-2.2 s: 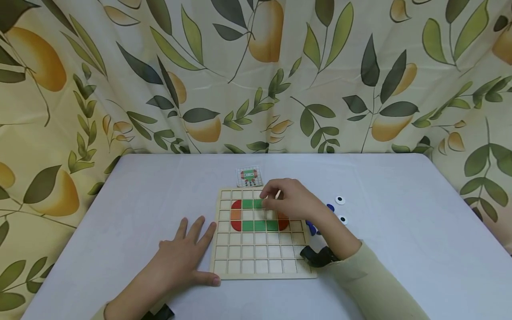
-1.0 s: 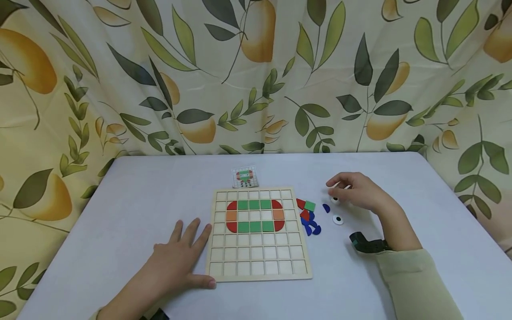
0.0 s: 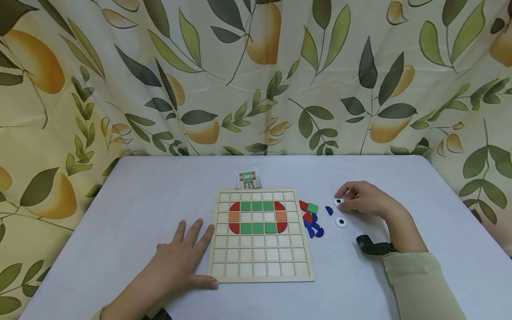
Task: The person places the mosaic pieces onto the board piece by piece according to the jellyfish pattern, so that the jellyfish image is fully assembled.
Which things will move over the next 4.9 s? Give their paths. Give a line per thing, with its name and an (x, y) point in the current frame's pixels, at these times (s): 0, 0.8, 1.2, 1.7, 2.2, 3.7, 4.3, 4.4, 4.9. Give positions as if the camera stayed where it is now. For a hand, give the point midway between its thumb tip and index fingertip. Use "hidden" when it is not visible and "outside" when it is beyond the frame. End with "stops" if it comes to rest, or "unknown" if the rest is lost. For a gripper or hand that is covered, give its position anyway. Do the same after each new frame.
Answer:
round white eye piece: (339, 202) (327, 198) (310, 201) (294, 209) (282, 211) (269, 216) stops
right hand: (345, 202) (334, 195) (319, 197) (303, 205) (291, 207) (291, 203) (335, 209) (341, 211) (344, 222)

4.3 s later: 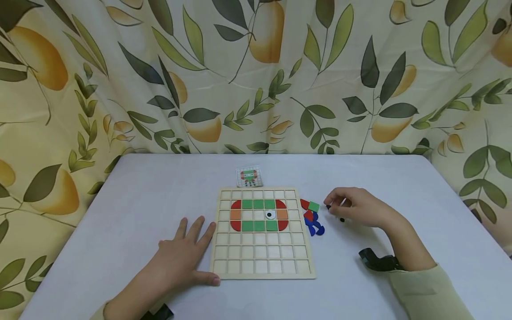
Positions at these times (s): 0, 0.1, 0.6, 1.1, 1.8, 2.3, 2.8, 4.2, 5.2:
round white eye piece: (342, 220) (342, 220) (341, 220) (342, 221) (332, 220) (318, 213) (295, 206) (249, 213) (246, 214)
right hand: (336, 208) (341, 210) (345, 220) (346, 222) (339, 218) (324, 210) (302, 205) (258, 212) (257, 210)

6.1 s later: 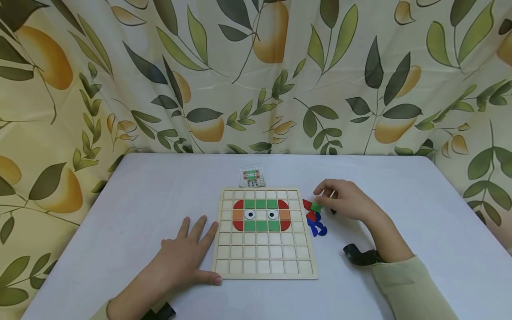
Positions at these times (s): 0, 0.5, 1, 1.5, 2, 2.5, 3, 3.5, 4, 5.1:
green square tile: (316, 207) (315, 206) (315, 206) (315, 206) (309, 206) (294, 215) (275, 227) (270, 235) (266, 238) (262, 238)
right hand: (324, 198) (326, 205) (326, 207) (326, 205) (320, 204) (304, 211) (288, 223) (281, 232) (277, 236) (277, 241)

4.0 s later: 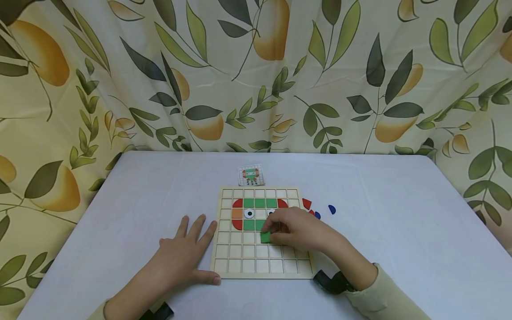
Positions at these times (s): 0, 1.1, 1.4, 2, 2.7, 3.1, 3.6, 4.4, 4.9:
red quarter-circle tile: (307, 204) (307, 204) (307, 204) (307, 204) (307, 204) (307, 205) (309, 207) (282, 223) (273, 236)
right hand: (276, 236) (277, 240) (277, 241) (295, 216) (317, 205) (314, 205) (317, 206) (292, 219) (285, 233)

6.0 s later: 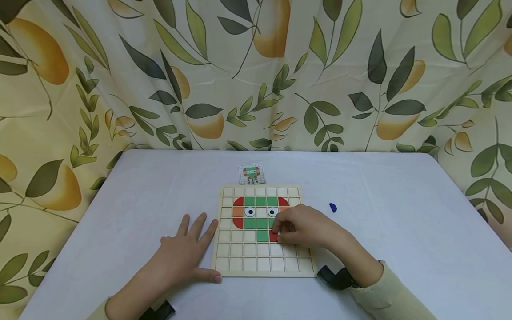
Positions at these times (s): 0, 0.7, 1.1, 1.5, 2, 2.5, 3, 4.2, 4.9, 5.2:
red quarter-circle tile: (312, 215) (312, 215) (312, 215) (312, 216) (312, 215) (314, 213) (308, 204) (271, 217) (251, 234) (250, 237)
right hand: (286, 237) (302, 213) (316, 205) (319, 212) (320, 215) (323, 212) (314, 203) (282, 214) (260, 231) (259, 235)

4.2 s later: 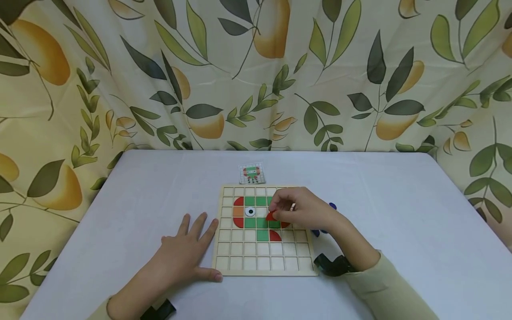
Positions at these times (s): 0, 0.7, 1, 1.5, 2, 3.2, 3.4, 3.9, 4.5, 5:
red quarter-circle tile: (271, 216) (251, 233) stops
blue semicircle tile: (333, 206) (333, 206) (333, 206) (333, 206) (333, 206) (333, 206) (332, 205) (330, 206) (280, 241) (277, 247)
right hand: (282, 213) (260, 230) (259, 234) (259, 237) (260, 239) (336, 201) (338, 203) (337, 208) (290, 241) (288, 245)

